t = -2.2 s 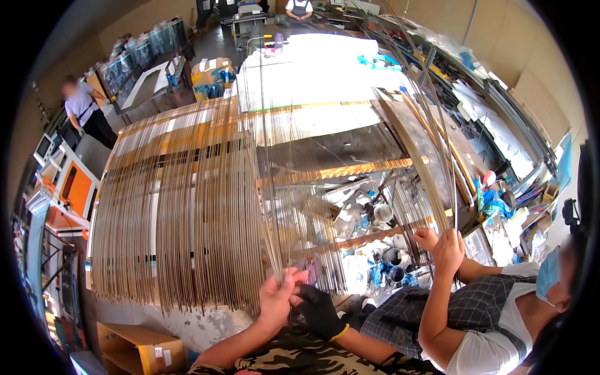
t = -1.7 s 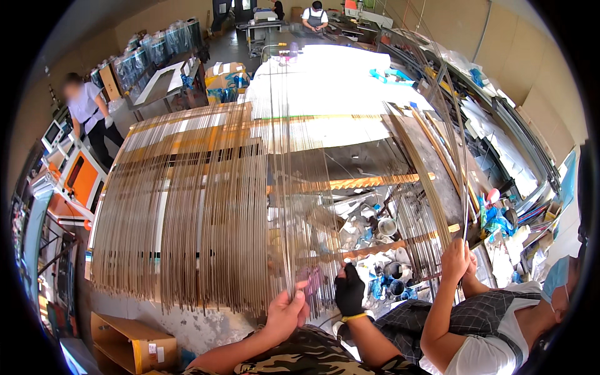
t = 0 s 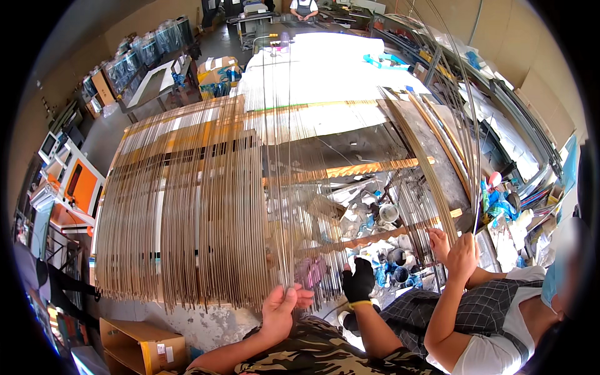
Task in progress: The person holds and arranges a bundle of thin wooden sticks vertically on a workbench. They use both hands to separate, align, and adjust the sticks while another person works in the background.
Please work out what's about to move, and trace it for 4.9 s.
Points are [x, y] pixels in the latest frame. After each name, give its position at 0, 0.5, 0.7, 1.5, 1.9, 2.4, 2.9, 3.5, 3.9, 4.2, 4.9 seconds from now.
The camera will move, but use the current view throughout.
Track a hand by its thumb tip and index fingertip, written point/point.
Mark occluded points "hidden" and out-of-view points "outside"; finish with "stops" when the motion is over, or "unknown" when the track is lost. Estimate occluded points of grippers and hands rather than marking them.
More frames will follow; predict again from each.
bundle of long thin sticks: [277, 199] [285, 196] [287, 196] [273, 195] [273, 196] [277, 195] [275, 196] [282, 185] [274, 188] [265, 189] [271, 190]
left hand: [293, 290]/[300, 287] [296, 288]/[304, 283] [296, 286]/[304, 281] [283, 284]/[289, 283] [284, 283]/[289, 281] [285, 283]/[291, 282] [284, 285]/[290, 283] [295, 275]/[301, 269] [291, 276]/[297, 272] [284, 277]/[290, 273] [284, 278]/[290, 276]
right hand: [347, 268]/[351, 263] [301, 312]/[301, 308] [307, 306]/[306, 306] [349, 247]/[350, 242] [354, 264]/[354, 259] [355, 264]/[355, 261] [352, 262]/[353, 261] [301, 299]/[302, 298] [336, 274]/[332, 271] [355, 242]/[357, 236] [353, 247]/[356, 243]

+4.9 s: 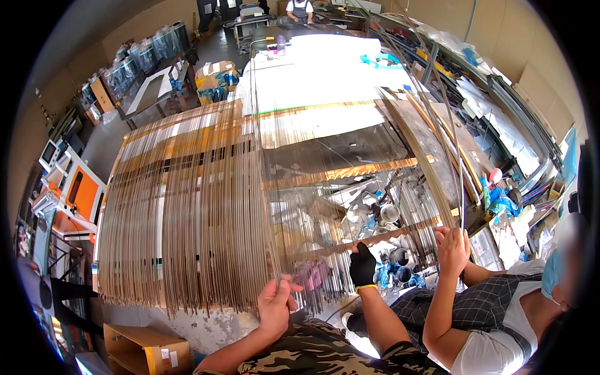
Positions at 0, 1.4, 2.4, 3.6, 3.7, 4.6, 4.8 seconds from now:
bundle of long thin sticks: [268, 195] [267, 195] [284, 189] [265, 191] [264, 192] [268, 194] [269, 194]
left hand: [284, 282]/[290, 279] [282, 280]/[288, 277] [297, 275]/[303, 268] [282, 279]/[288, 274] [283, 279]/[289, 275] unknown
right hand: [353, 249]/[356, 245] [354, 261]/[355, 260] [302, 297]/[303, 296] [356, 256]/[357, 250] [357, 262]/[357, 258] [357, 267]/[358, 263] [356, 267]/[357, 263]

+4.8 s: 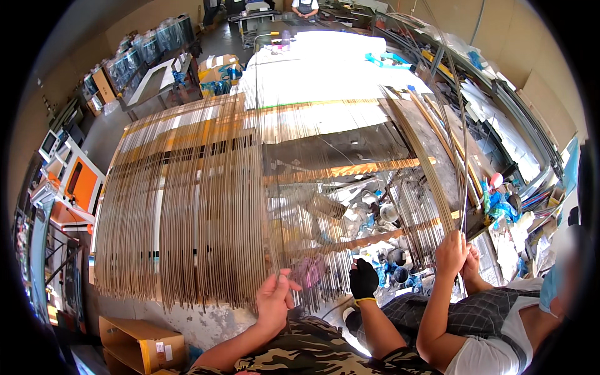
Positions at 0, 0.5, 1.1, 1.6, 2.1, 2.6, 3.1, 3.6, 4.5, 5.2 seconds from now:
bundle of long thin sticks: [269, 190] [268, 189] [280, 182] [267, 183] [268, 184] [268, 185] [269, 185] [271, 182] [266, 186] [265, 187]
right hand: [354, 266]/[354, 262] [345, 271]/[352, 265] [336, 274]/[333, 278] [355, 245]/[357, 240] [359, 267]/[359, 264] [355, 261]/[357, 260] [354, 263]/[356, 260] [292, 298]/[292, 295] [349, 263]/[347, 260] [361, 261]/[360, 261]

